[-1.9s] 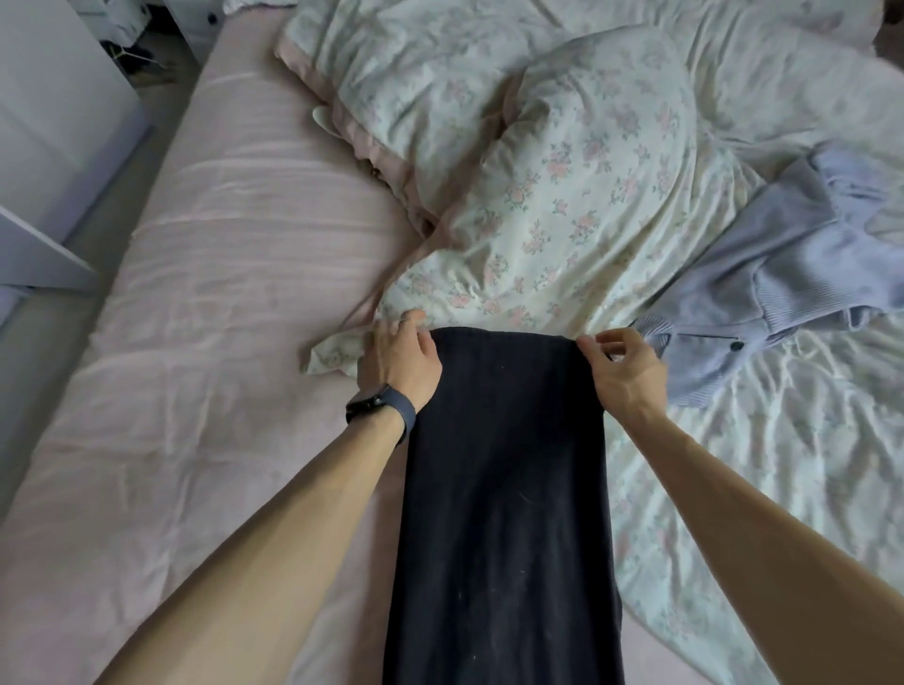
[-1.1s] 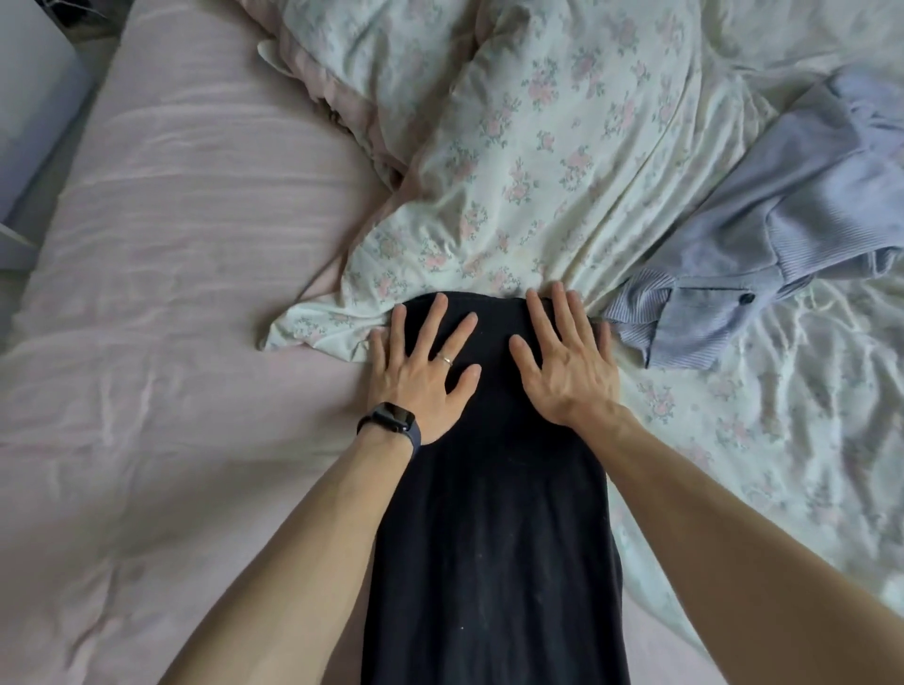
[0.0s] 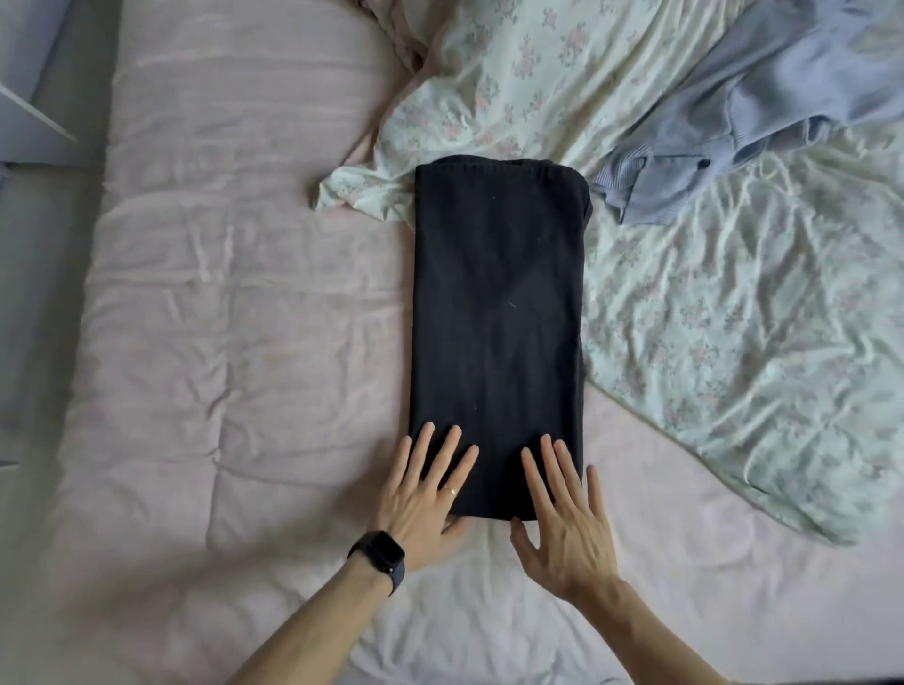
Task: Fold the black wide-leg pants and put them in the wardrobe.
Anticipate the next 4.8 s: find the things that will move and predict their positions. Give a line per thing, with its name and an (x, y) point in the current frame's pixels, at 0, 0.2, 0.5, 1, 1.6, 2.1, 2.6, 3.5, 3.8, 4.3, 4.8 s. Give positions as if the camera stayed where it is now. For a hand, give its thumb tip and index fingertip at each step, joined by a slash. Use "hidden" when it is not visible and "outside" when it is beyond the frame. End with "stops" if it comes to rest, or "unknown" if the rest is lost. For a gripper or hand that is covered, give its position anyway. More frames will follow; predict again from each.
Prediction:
black wide-leg pants: (497, 339) (497, 339) (497, 341) (509, 499) (508, 478) (497, 421) (504, 416) (486, 414) stops
left hand: (460, 513)/(465, 444) (435, 495)/(459, 443) (441, 487)/(465, 443) (420, 672)/(482, 578) (416, 421)/(410, 395) (433, 321)/(434, 314) (482, 372)/(478, 328) (479, 383)/(468, 334) (461, 427)/(426, 379) (472, 415)/(440, 363) (472, 432)/(443, 376)
right hand: (515, 519)/(530, 450) (534, 526)/(521, 454) (562, 514)/(527, 456) (604, 661)/(545, 593) (560, 411)/(593, 392) (563, 343)/(579, 347) (549, 333)/(572, 334) (514, 374)/(539, 336) (508, 433)/(558, 389) (496, 431)/(550, 373) (498, 440)/(539, 387)

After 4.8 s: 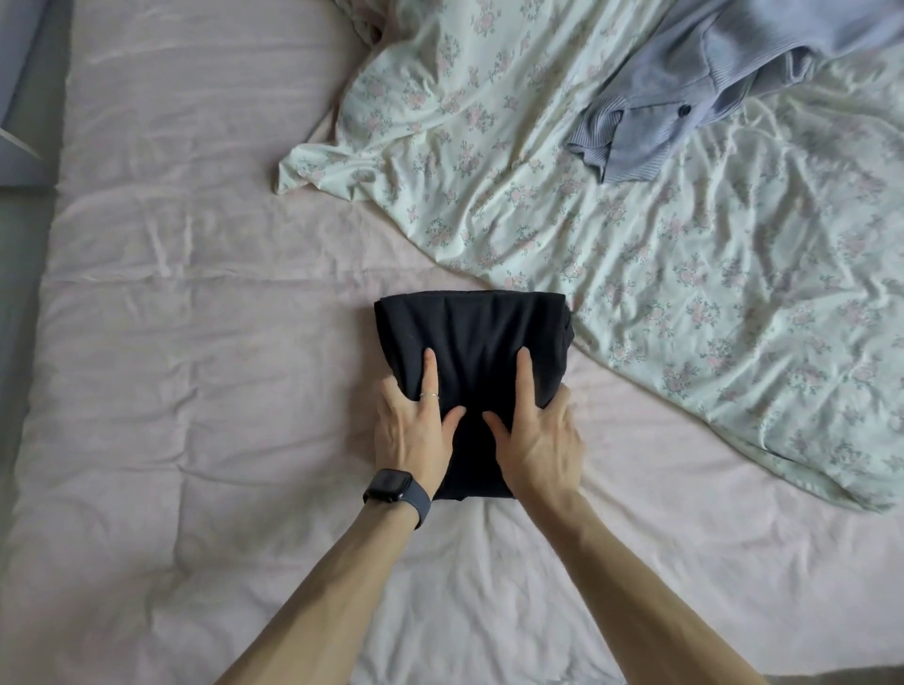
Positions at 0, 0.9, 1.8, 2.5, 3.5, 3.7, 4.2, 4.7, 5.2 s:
black wide-leg pants: (475, 388) (336, 402) hidden hidden hidden hidden hidden hidden hidden
left hand: (459, 411)/(423, 353) (244, 560)/(262, 397) unknown
right hand: (488, 418)/(528, 355) (406, 477)/(394, 345) unknown

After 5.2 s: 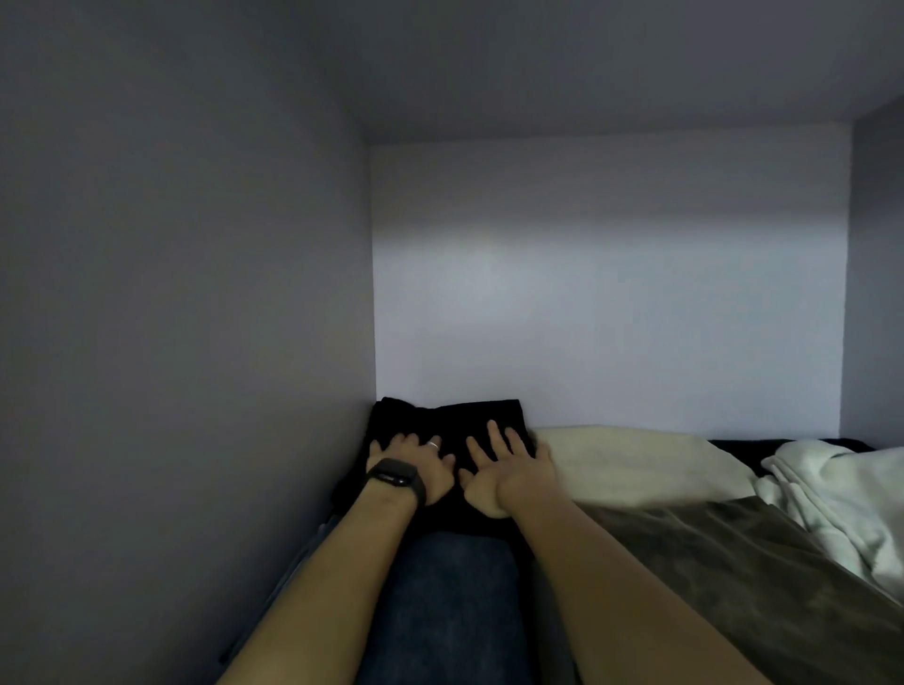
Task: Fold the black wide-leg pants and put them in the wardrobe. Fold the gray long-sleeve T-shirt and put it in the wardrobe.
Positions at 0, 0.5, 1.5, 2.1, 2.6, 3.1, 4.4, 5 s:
black wide-leg pants: (449, 452) (451, 457) outside hidden hidden hidden hidden hidden

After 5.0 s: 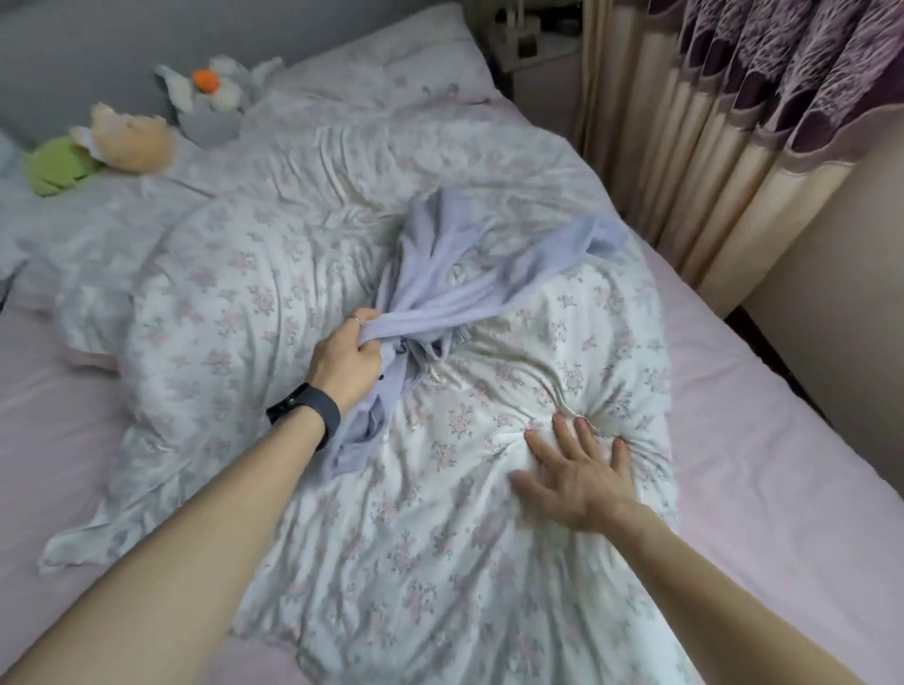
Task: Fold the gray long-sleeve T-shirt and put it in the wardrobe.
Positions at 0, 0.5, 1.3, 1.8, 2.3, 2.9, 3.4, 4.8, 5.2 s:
gray long-sleeve T-shirt: (417, 311) (264, 610) hidden hidden hidden hidden hidden outside outside
left hand: (364, 339)/(386, 324) outside unknown
right hand: (517, 460)/(531, 420) (362, 616)/(425, 544) unknown

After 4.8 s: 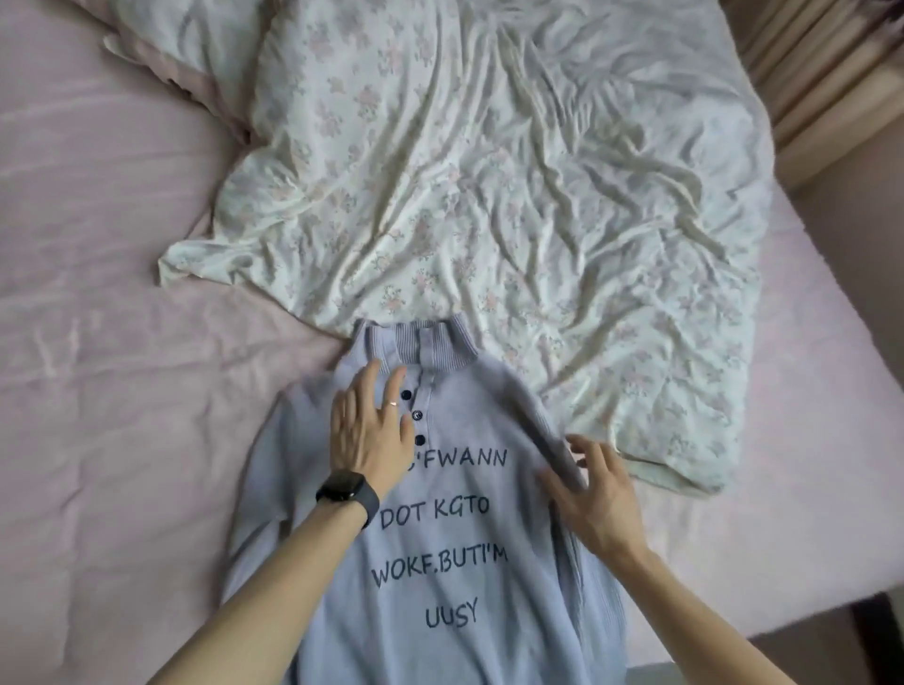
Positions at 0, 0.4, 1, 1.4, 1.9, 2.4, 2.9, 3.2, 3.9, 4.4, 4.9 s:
gray long-sleeve T-shirt: (438, 523) (439, 536) (489, 546) (564, 539) (587, 493) (609, 518) (601, 589) (472, 554) (444, 547) (449, 542) (466, 535)
left hand: (400, 422)/(395, 376) (561, 576)/(560, 512) (661, 460)/(652, 412) (702, 452)/(689, 446) (707, 413)/(709, 393) (758, 478)/(759, 429) (723, 399)/(711, 417) (411, 471)/(413, 477) (404, 524)/(401, 466) (402, 525)/(392, 473) (300, 624)/(257, 635)
right hand: (542, 474)/(565, 444) (637, 641)/(655, 645) (809, 493)/(803, 476) (812, 415)/(822, 432) (855, 436)/(870, 448) outside (770, 475)/(769, 450) (595, 507)/(601, 440) (565, 476)/(604, 435) (517, 486)/(519, 432) (354, 563)/(348, 491)

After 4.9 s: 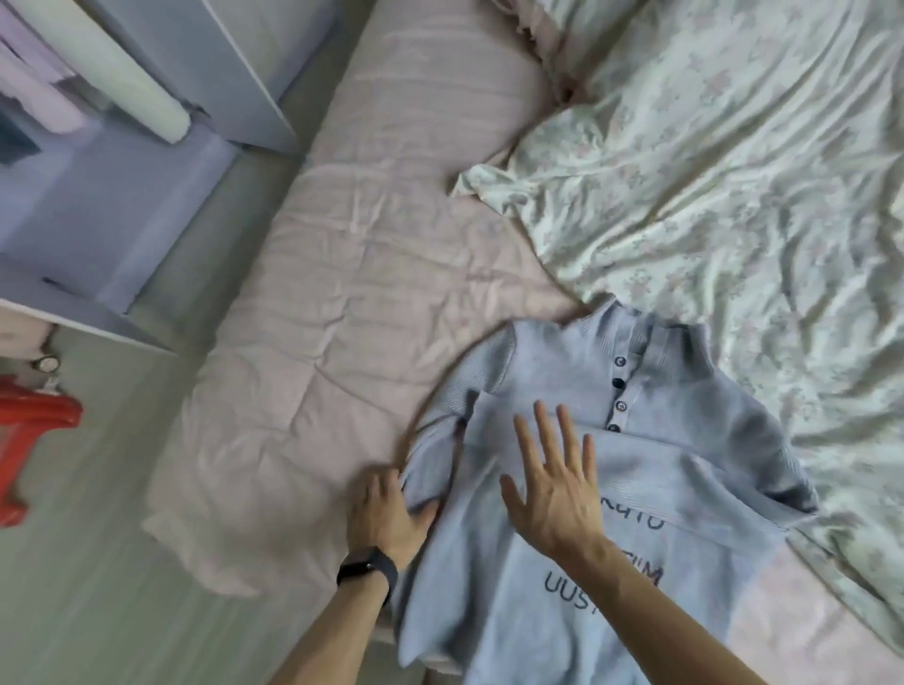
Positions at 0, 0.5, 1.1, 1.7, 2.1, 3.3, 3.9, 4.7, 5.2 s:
gray long-sleeve T-shirt: (600, 516) (545, 500) (530, 483) (454, 446) (436, 475) (598, 506) (581, 551) (590, 656) (608, 526)
left hand: (435, 497)/(399, 487) (252, 400)/(268, 381) (234, 396)/(229, 372) (202, 385)/(201, 386) (348, 395)/(347, 388) (463, 524)/(437, 476) (357, 626)/(346, 631) outside (440, 403)/(459, 387)
right hand: (506, 475)/(523, 417) (465, 487)/(492, 415) (397, 426)/(409, 399) (347, 398)/(354, 369) (347, 349)/(341, 372) (682, 589)/(738, 551) outside outside (862, 586)/(857, 549)

